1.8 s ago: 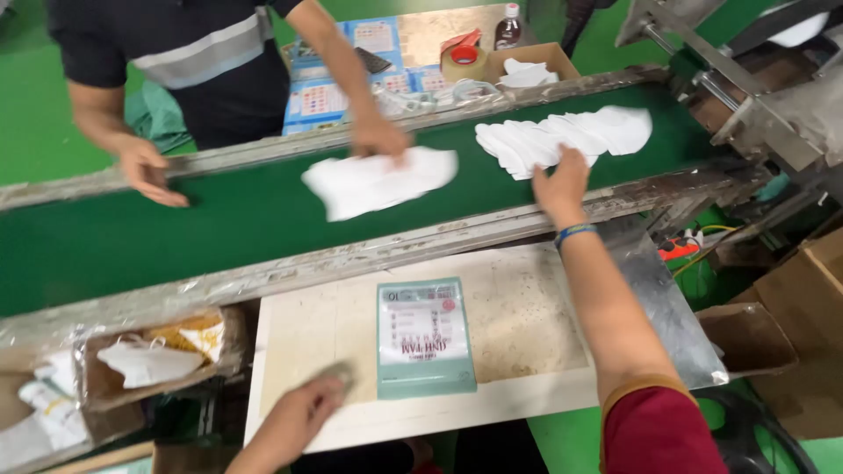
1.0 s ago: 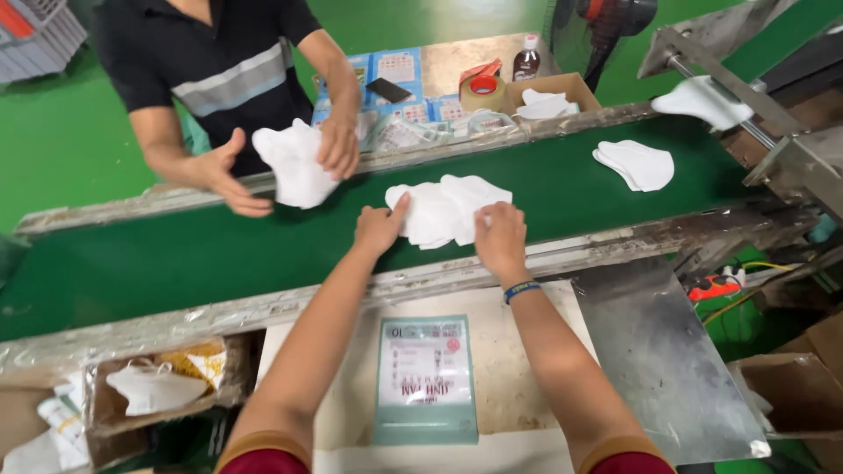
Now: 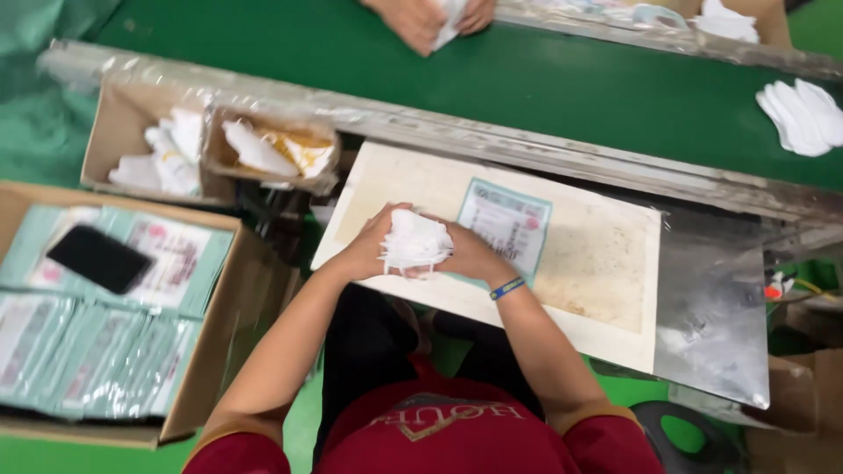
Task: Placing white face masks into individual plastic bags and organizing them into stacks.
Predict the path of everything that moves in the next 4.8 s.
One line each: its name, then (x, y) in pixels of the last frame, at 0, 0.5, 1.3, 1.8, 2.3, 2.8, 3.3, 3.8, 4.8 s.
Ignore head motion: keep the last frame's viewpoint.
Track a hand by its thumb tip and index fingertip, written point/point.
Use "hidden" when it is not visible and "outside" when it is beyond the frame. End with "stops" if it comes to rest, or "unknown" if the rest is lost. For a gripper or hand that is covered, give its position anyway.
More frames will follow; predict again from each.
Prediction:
stack of white face masks: (416, 241) (429, 266) (438, 299) (478, 326) (448, 250) (479, 343) hidden hidden hidden
teal printed plastic bag: (504, 232) (504, 232) (495, 220) (511, 212) (514, 239) (476, 338) (477, 312) (484, 328) hidden
left hand: (411, 279)/(409, 206) (414, 260)/(421, 234) (423, 298)/(440, 257) (467, 323)/(480, 297) (459, 242)/(458, 233) (479, 350)/(485, 344) (471, 311)/(471, 295) (474, 301)/(468, 294) (389, 228)/(385, 207)
right hand: (427, 276)/(419, 231) (455, 274)/(450, 249) (513, 276)/(504, 259) (502, 230)/(488, 223) (456, 267)/(470, 224) (469, 333)/(461, 305) (497, 310)/(490, 298) (528, 295)/(522, 285) (558, 256)/(568, 248)

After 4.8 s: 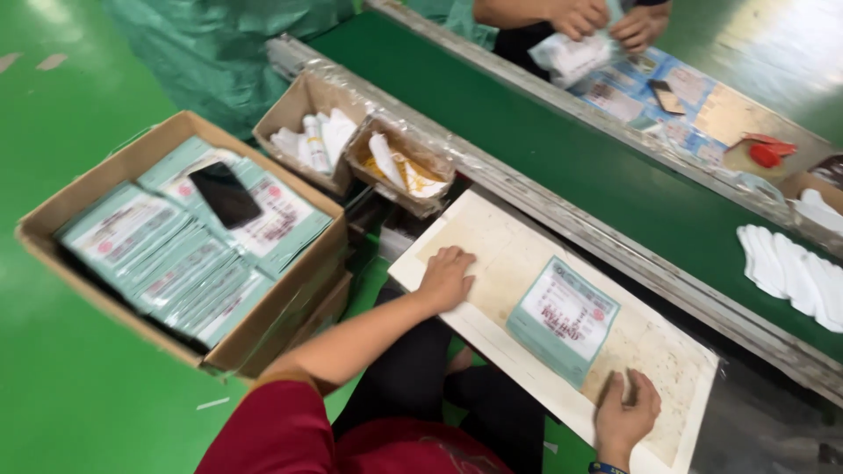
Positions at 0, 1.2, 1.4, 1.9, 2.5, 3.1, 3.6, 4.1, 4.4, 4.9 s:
stack of white face masks: (792, 274) (674, 192) (643, 198) (618, 238) (474, 320) (520, 329) (501, 379) (526, 428) (528, 369) (527, 342)
teal printed plastic bag: (564, 320) (564, 320) (564, 320) (564, 320) (564, 320) (564, 320) (587, 330) (603, 328) (589, 338) (558, 349)
left hand: (473, 280)/(477, 261) (615, 201)/(593, 169) (635, 179)/(588, 171) (611, 258)/(615, 221) (468, 346)/(475, 291) (476, 374)/(494, 305) (485, 372)/(504, 351) (519, 425)/(534, 404) (523, 359)/(529, 348) (510, 361)/(523, 359)
right hand: (617, 375)/(629, 371) (662, 220)/(691, 228) (642, 214)/(665, 218) (646, 246)/(656, 228) (468, 344)/(491, 287) (487, 357)/(488, 332) (577, 382)/(576, 372) (584, 343)/(572, 327) (581, 363)/(568, 349) (515, 373)/(530, 341)

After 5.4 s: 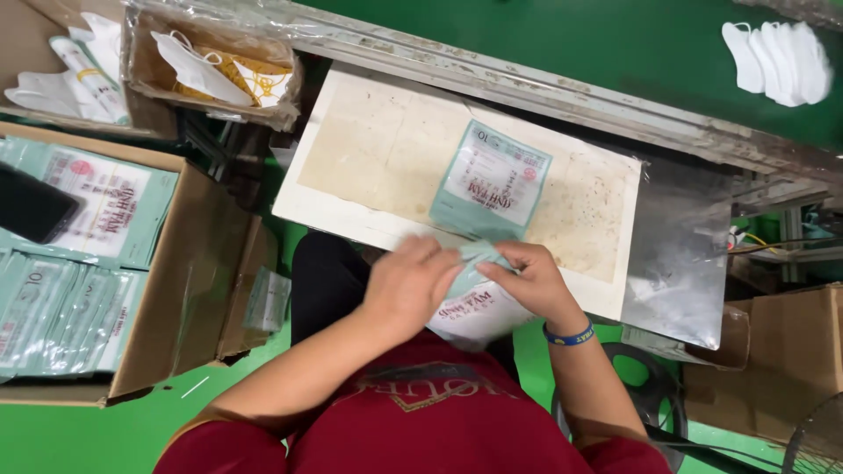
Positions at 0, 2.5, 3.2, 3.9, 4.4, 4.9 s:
stack of white face masks: hidden hidden (690, 67) (735, 31) outside outside
left hand: (457, 272)/(457, 257) (344, 182)/(333, 168) (327, 187)/(325, 183) (339, 185)/(333, 179) (480, 30)/(447, 30) outside
right hand: (483, 270)/(477, 262) (538, 212)/(534, 221) (520, 228)/(526, 222) (719, 52)/(759, 43) (567, 29)/(592, 17) (539, 25)/(560, 3)

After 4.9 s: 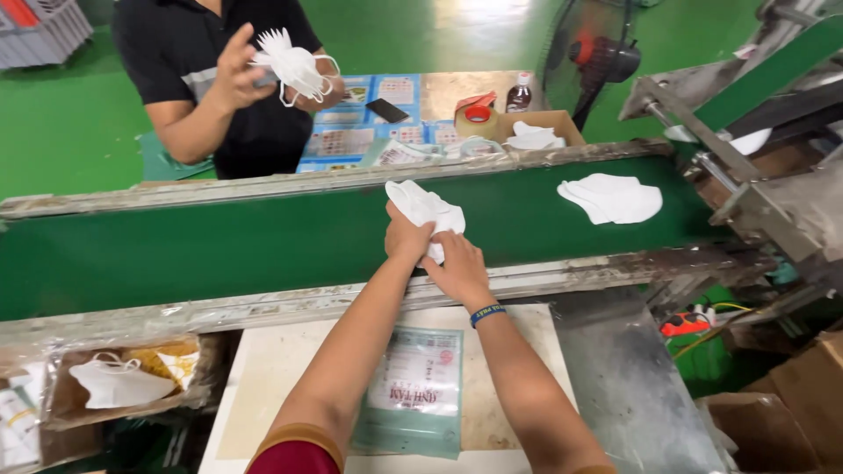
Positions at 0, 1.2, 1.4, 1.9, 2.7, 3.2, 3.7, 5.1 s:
stack of white face masks: (427, 215) (345, 431) (355, 411) outside outside outside (364, 455) hidden
teal printed plastic bag: (414, 391) (414, 391) (414, 391) (414, 391) (438, 387) (427, 403) (438, 432) outside
left hand: (433, 224)/(393, 206) (332, 446)/(327, 407) (331, 453)/(323, 414) outside/(359, 468) outside outside (370, 458)/(378, 439) outside
right hand: (425, 262)/(437, 241) (350, 465)/(350, 424) (375, 444)/(372, 414) outside/(368, 470) (459, 430)/(453, 418) (432, 421)/(414, 418) (378, 471)/(383, 424) unknown

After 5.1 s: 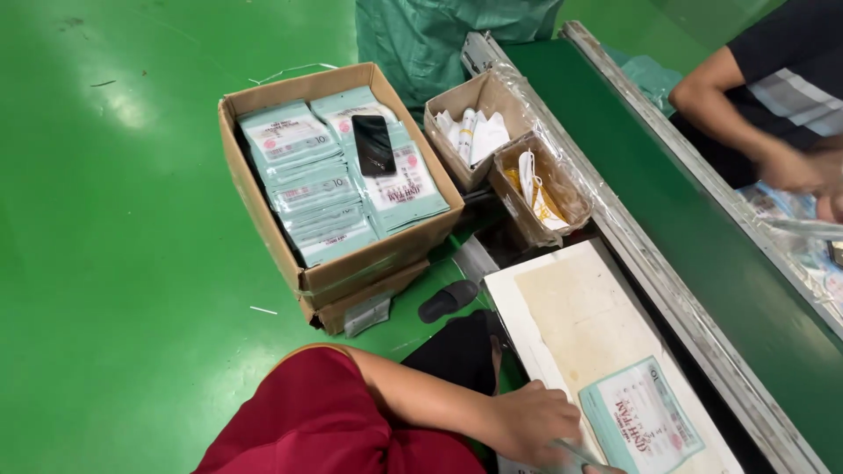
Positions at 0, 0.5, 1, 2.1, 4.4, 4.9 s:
teal printed plastic bag: (553, 459) outside outside (609, 114) hidden hidden
pile of bagged masks: hidden hidden hidden hidden outside (445, 15)
left hand: (565, 465)/(579, 448) outside/(568, 473) outside/(559, 454) (576, 80)/(568, 82) outside (489, 47)/(478, 30)

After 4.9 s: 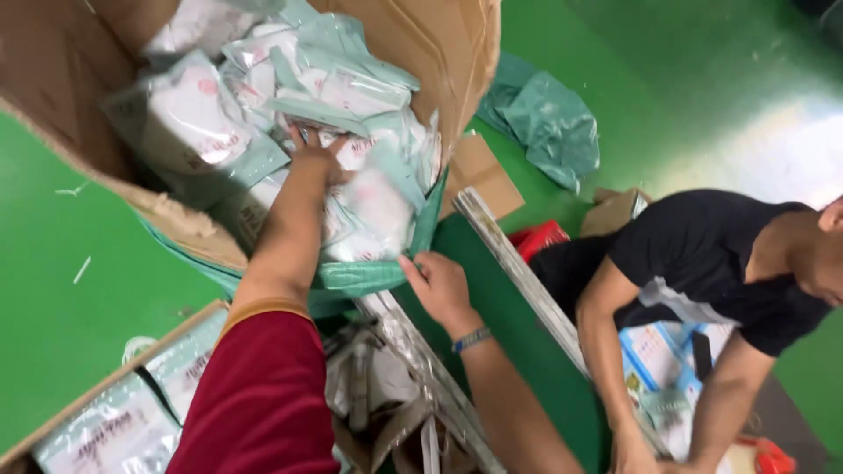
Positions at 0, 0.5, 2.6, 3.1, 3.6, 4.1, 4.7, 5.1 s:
pile of bagged masks: (290, 132) (306, 161) hidden hidden hidden hidden hidden hidden
left hand: (361, 180)/(346, 138) (344, 127)/(319, 90) (357, 354)/(355, 349) outside outside outside outside outside
right hand: (404, 266)/(421, 279) (416, 296)/(431, 308) outside outside outside outside outside outside

